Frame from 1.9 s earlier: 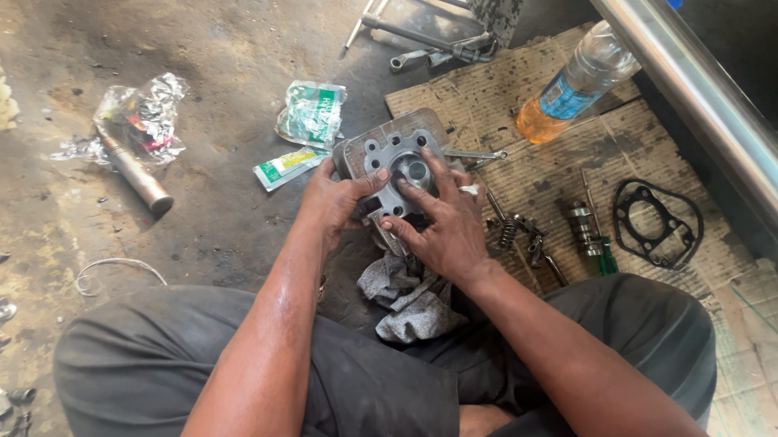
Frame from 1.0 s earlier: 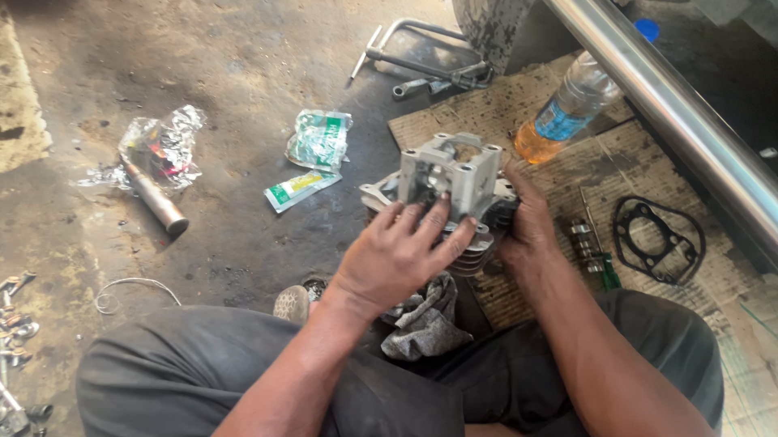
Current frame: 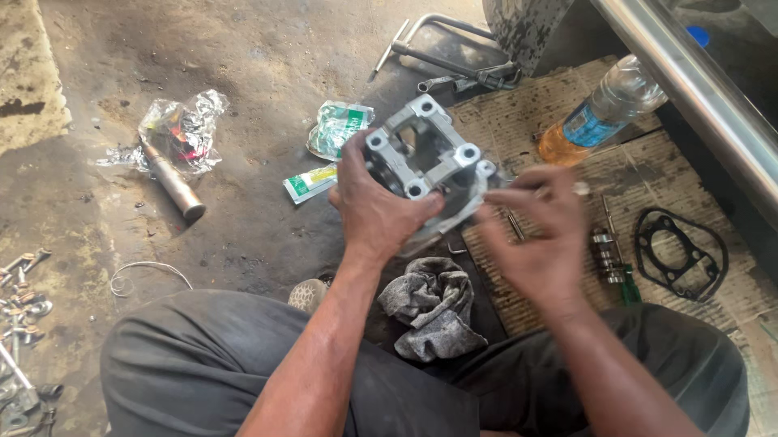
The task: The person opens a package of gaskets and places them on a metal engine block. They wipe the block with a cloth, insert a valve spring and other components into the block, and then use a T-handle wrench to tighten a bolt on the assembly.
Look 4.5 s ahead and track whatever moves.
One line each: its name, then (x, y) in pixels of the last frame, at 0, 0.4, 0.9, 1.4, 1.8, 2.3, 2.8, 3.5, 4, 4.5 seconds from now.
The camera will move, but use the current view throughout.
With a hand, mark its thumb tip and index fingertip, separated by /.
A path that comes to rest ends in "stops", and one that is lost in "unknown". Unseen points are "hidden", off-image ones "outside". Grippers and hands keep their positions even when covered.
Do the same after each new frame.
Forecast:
aluminium engine cylinder head: (425, 168) (417, 169) (417, 170) (389, 160) (396, 158) (413, 211) (413, 216) (413, 216) (420, 222) (402, 218)
grey cloth rag: (430, 310) (430, 310) (430, 310) (424, 313) (406, 258) (432, 252) stops
coiled valve spring: (528, 256) (528, 256) (528, 256) (528, 256) (528, 256) (528, 256) (528, 256) (531, 251) (532, 249) (478, 203)
left hand: (439, 199)/(371, 132) (428, 199)/(365, 137) (426, 207)/(365, 138) (393, 174)/(320, 125) (396, 179)/(327, 124) (416, 239)/(371, 176) (328, 371)/(310, 319) (459, 266)/(468, 189) (398, 267)/(454, 166) (387, 241)/(421, 165)
right hand: (479, 205)/(488, 192) (433, 211)/(446, 192) (432, 221)/(440, 204) (426, 299)/(419, 272) (439, 289)/(441, 224) (489, 233)/(500, 231) (547, 365)/(572, 322) (480, 274)/(479, 256) (526, 261)/(550, 251) (486, 218)/(487, 195)

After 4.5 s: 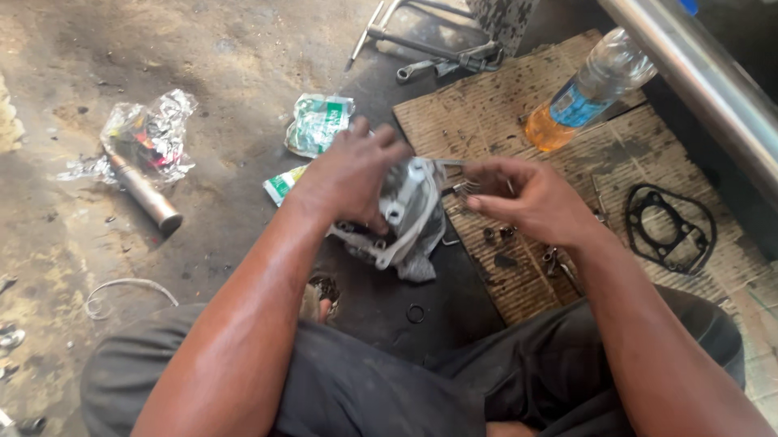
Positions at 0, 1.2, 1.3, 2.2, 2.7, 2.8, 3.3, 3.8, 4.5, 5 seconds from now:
aluminium engine cylinder head: (391, 212) (381, 204) (381, 204) (378, 201) (380, 195) (380, 195) (379, 195) (378, 197) (372, 184) (366, 186)
coiled valve spring: (468, 191) (451, 157) (452, 163) (425, 192) hidden hidden hidden hidden hidden hidden
small round spring retainer: (506, 233) (506, 233) (506, 233) (506, 233) (506, 233) (505, 233) (474, 203) (421, 180) hidden hidden
C-shaped spring compressor with T-handle: (418, 44) (418, 44) (418, 44) (418, 44) (418, 44) (418, 44) hidden hidden (419, 46) outside
left hand: (377, 236)/(407, 156) (442, 175)/(437, 151) (439, 172)/(437, 160) (381, 140)/(374, 132) (369, 123)/(358, 117) (374, 128)/(362, 122) (374, 131)/(363, 127) (381, 140)/(371, 135) (381, 130)/(373, 125) (379, 118)/(368, 113)
right hand: (477, 205)/(476, 182) (458, 173)/(464, 153) (458, 175)/(464, 154) (412, 200)/(410, 182) (521, 233)/(512, 221) (512, 241)/(509, 225) (476, 210)/(483, 207) (419, 198)/(417, 184) (460, 79)/(455, 48) outside/(488, 3)

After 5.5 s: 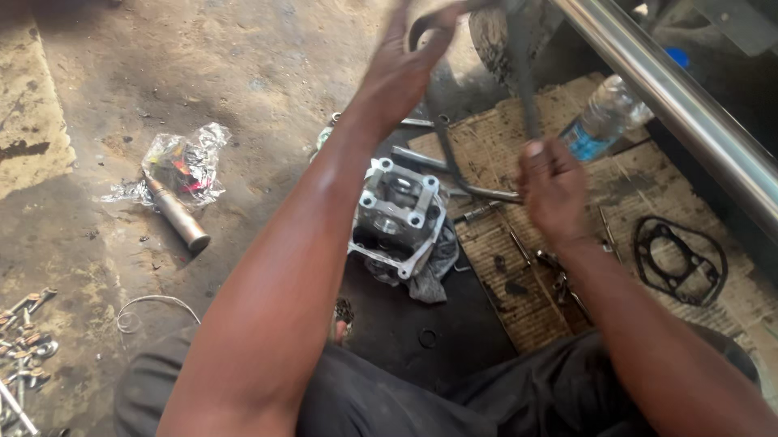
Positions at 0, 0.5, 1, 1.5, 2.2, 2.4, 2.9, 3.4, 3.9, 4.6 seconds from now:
C-shaped spring compressor with T-handle: (492, 91) (480, 95) (503, 127) (499, 139) (483, 127) (487, 120) (484, 119) stops
left hand: (446, 27)/outside (499, 78)/(451, 15) (504, 144)/(479, 100) (497, 156)/(488, 118) (443, 116)/(452, 101) (467, 128)/(461, 97) (461, 123)/(450, 106) (462, 129)/(454, 111) (461, 129)/(450, 111) (455, 125)/(445, 107)
right hand: (530, 147)/(526, 169) (489, 155)/(501, 129) (530, 104)/(529, 107) (524, 157)/(508, 129) (507, 167)/(510, 169) (515, 135)/(518, 134) (529, 133)/(514, 135) (544, 117)/(536, 77) (524, 132)/(506, 104) (536, 130)/(526, 134)

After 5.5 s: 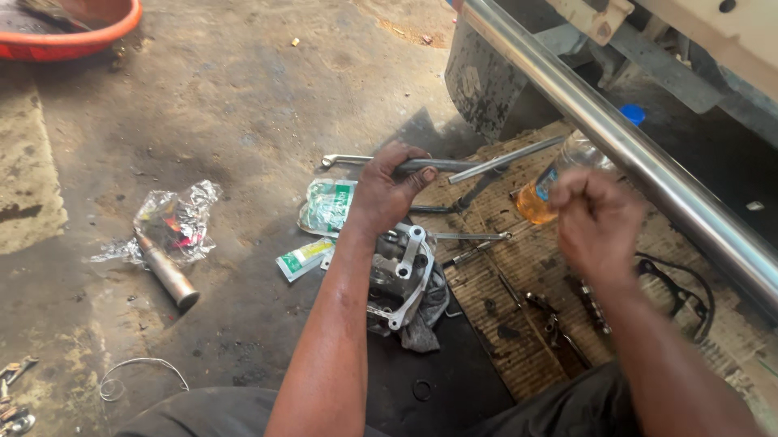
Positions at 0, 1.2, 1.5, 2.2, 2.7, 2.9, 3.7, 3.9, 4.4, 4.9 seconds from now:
C-shaped spring compressor with T-handle: (459, 170) (437, 156) (444, 159) (450, 180) (450, 171) stops
left hand: (439, 175)/(427, 162) (407, 147)/(401, 141) (409, 151)/(402, 147) (441, 184)/(448, 168) (451, 180)/(427, 159) stops
right hand: (566, 178)/(553, 191) (458, 195)/(458, 161) (454, 195)/(455, 172) (449, 209)/(449, 174) (456, 204)/(455, 167) (451, 198)/(463, 177) (452, 210)/(466, 160) (451, 193)/(464, 171) (454, 192)/(466, 166) (457, 187)/(472, 140)

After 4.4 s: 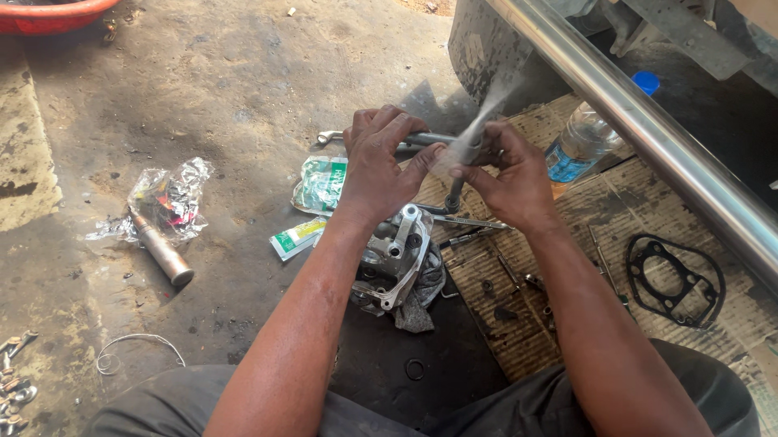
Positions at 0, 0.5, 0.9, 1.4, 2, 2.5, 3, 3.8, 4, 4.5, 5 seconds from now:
C-shaped spring compressor with T-handle: (444, 146) (445, 144) (446, 143) (451, 145) (427, 155) (431, 156) (435, 154) stops
left hand: (449, 153)/(425, 130) (450, 154)/(425, 131) (448, 153)/(424, 128) (439, 150)/(424, 131) (426, 163)/(410, 140) (433, 164)/(414, 143) (436, 163)/(417, 142) (440, 160)/(420, 135) (441, 158)/(420, 139) stops
right hand: (453, 170)/(467, 142) (456, 164)/(473, 114) (452, 171)/(477, 117) (455, 170)/(466, 131) (447, 181)/(453, 127) (450, 184)/(454, 136) (453, 179)/(463, 124) (452, 184)/(453, 126) (440, 189)/(456, 130) (437, 186)/(449, 137) (442, 182)/(453, 148)

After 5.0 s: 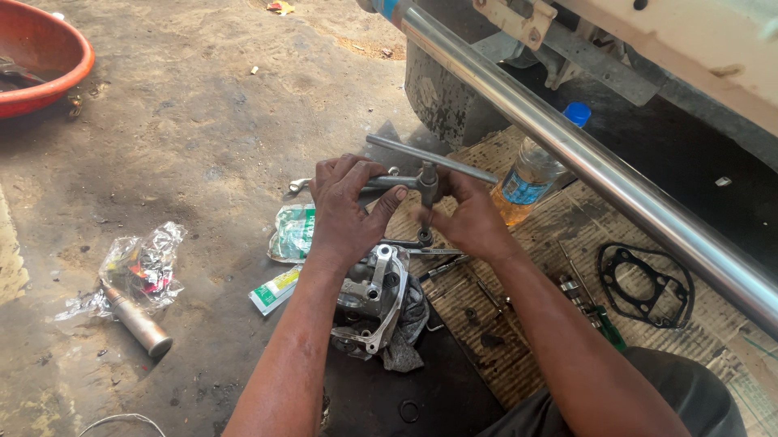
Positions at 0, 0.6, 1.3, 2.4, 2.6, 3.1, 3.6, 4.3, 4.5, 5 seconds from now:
left hand: (412, 193)/(386, 177) (410, 192)/(387, 177) (411, 191)/(388, 176) (412, 187)/(388, 169) (412, 186)/(387, 171) (412, 188)/(387, 171) (412, 189)/(388, 171) (436, 170)/(439, 144) (435, 166)/(443, 156) (431, 158)/(429, 146)
right hand: (414, 215)/(421, 182) (423, 214)/(431, 164) (451, 196)/(437, 161) (431, 213)/(431, 162) (415, 219)/(423, 183) (414, 215)/(418, 184) (415, 216)/(420, 177) (416, 214)/(408, 204) (417, 208)/(409, 187) (425, 205)/(422, 179)

